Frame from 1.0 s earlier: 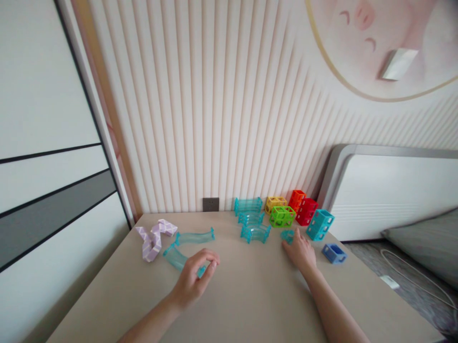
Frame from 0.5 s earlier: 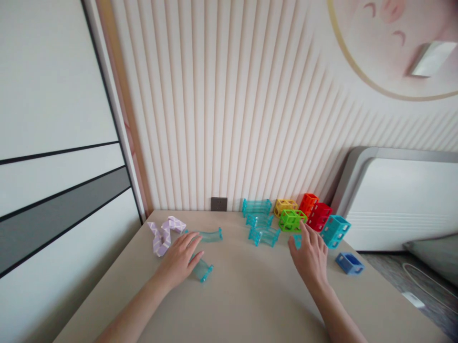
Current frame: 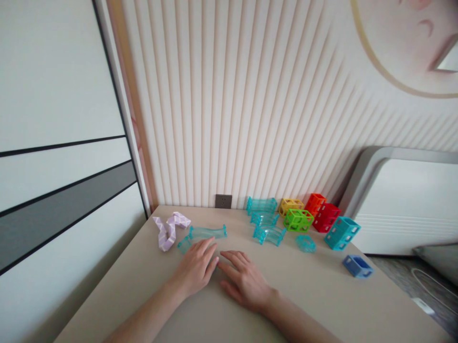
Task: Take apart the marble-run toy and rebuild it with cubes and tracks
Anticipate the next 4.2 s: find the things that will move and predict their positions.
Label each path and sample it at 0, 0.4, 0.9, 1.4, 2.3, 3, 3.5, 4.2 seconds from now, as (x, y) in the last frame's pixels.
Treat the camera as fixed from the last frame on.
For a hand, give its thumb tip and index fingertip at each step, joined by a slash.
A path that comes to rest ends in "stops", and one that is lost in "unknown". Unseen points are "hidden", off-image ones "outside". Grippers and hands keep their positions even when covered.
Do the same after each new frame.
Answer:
translucent teal wavy track: (208, 232) (210, 233) (212, 235) (211, 238) (225, 250) (221, 246) (222, 239) (225, 238)
translucent teal wavy track: (186, 245) (208, 267) (217, 266) (222, 265) (227, 257) (223, 252) (223, 247) (225, 251)
left hand: (216, 257)/(219, 245) (207, 246)/(207, 236) (203, 243)/(207, 240) (205, 246)/(209, 242) (216, 263)/(220, 244) (210, 255)/(211, 243) (211, 248)/(207, 233) (203, 238)/(207, 232)
right hand: (223, 285)/(215, 265) (216, 296)/(210, 278) (240, 281)/(235, 277) (246, 268)/(241, 265) (249, 238)/(243, 241) (240, 245)/(237, 235) (242, 244)/(240, 235) (247, 243)/(241, 248)

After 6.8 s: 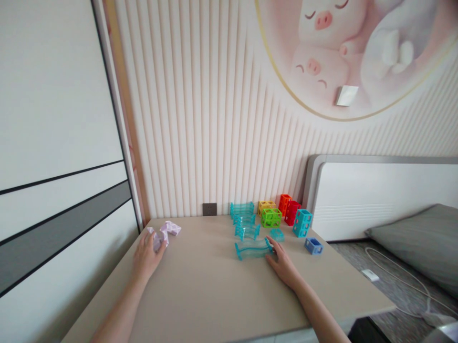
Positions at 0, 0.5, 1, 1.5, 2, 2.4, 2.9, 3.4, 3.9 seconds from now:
lilac snake twist puzzle: (162, 235) (165, 237) (172, 239) (205, 253) (220, 267) (221, 269) (229, 276) (225, 285) (246, 273)
left hand: (163, 241)/(157, 233) (166, 249)/(166, 245) (171, 247)/(174, 242) (208, 254)/(203, 261) (217, 271)/(217, 263) (209, 286)/(211, 273) (203, 272)/(207, 269) (207, 287)/(196, 281) (208, 290)/(201, 288)
right hand: (268, 256)/(266, 237) (268, 255)/(263, 239) (277, 253)/(271, 239) (211, 265)/(208, 249) (219, 252)/(217, 246) (224, 269)/(223, 265) (219, 278)/(228, 293) (230, 296)/(229, 293) (235, 294)/(223, 286)

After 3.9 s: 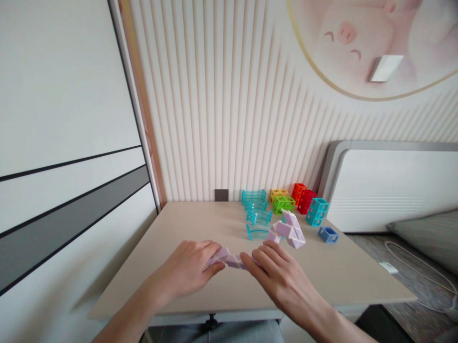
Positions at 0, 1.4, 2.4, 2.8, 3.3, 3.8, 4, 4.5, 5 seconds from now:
lilac snake twist puzzle: (261, 251) (242, 255) (237, 255) (235, 252) (238, 258) (230, 254) (229, 255) (231, 259) (233, 251)
left hand: (225, 263)/(217, 261) (226, 265)/(221, 258) (230, 260)/(233, 256) (233, 259)/(234, 253) (222, 251)/(235, 248) (216, 246)/(222, 246) (216, 247)/(219, 250) (232, 269)/(223, 258) (234, 261)/(229, 254)
right hand: (251, 268)/(239, 260) (241, 265)/(238, 236) (238, 264)/(236, 229) (242, 252)/(230, 233) (245, 258)/(236, 263) (236, 252)/(242, 264) (236, 254)/(238, 263) (238, 256)/(238, 270) (240, 258)/(238, 235)

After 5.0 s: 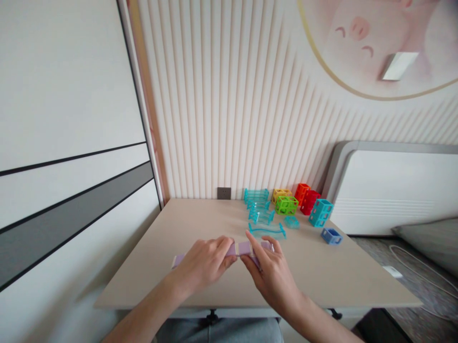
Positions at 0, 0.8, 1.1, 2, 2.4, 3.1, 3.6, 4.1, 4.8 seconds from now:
lilac snake twist puzzle: (235, 250) (227, 253) (227, 257) (229, 257) (229, 260) (231, 267) (229, 275) (230, 286) (236, 279)
left hand: (236, 259)/(231, 252) (223, 255)/(222, 248) (231, 267)/(229, 249) (228, 264)/(226, 257) (229, 268)/(226, 260) (234, 275)/(235, 261) (232, 284)/(228, 279) (230, 298)/(223, 304) (237, 283)/(224, 294)
right hand: (243, 257)/(241, 234) (254, 274)/(239, 237) (250, 274)/(241, 236) (248, 277)/(250, 230) (247, 280)/(246, 257) (245, 282)/(240, 270) (247, 284)/(236, 278) (252, 299)/(242, 259) (244, 296)/(237, 259)

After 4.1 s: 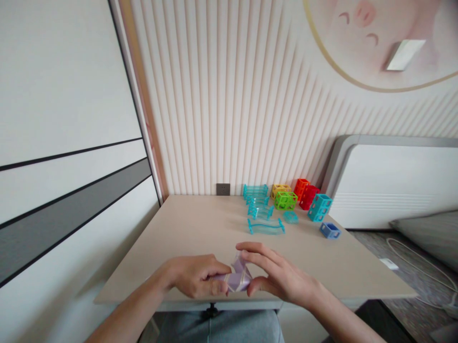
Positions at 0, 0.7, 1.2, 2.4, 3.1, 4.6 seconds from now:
lilac snake twist puzzle: (229, 280) (235, 273) (175, 256) (186, 248) (187, 246) (197, 240)
left hand: (229, 292)/(223, 298) (235, 277)/(223, 287) (217, 250)/(219, 246) (237, 258)/(230, 249) (229, 240)/(230, 234) (239, 262)/(238, 249)
right hand: (251, 293)/(241, 254) (243, 290)/(236, 254) (233, 274)/(231, 237) (246, 258)/(240, 246) (250, 243)/(252, 224) (257, 236)/(241, 238)

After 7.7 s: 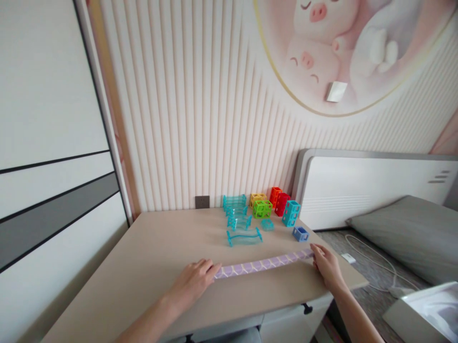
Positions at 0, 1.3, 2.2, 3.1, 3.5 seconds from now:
translucent teal wavy track: (245, 236) (245, 236) (245, 236) (245, 236) (234, 237)
translucent teal wavy track: (245, 240) (245, 240) (245, 240) (245, 240) (234, 240)
lilac snake twist puzzle: (263, 264) (266, 260) (274, 257) stops
left hand: (207, 278)/(220, 269) (216, 271)/(223, 265) (184, 242)/(188, 236) (185, 242)/(187, 242) (186, 241)/(189, 235)
right hand: (311, 242)/(309, 247) (295, 254)/(290, 251) (248, 234)/(243, 234) (247, 231)/(251, 224) (241, 239)/(241, 231)

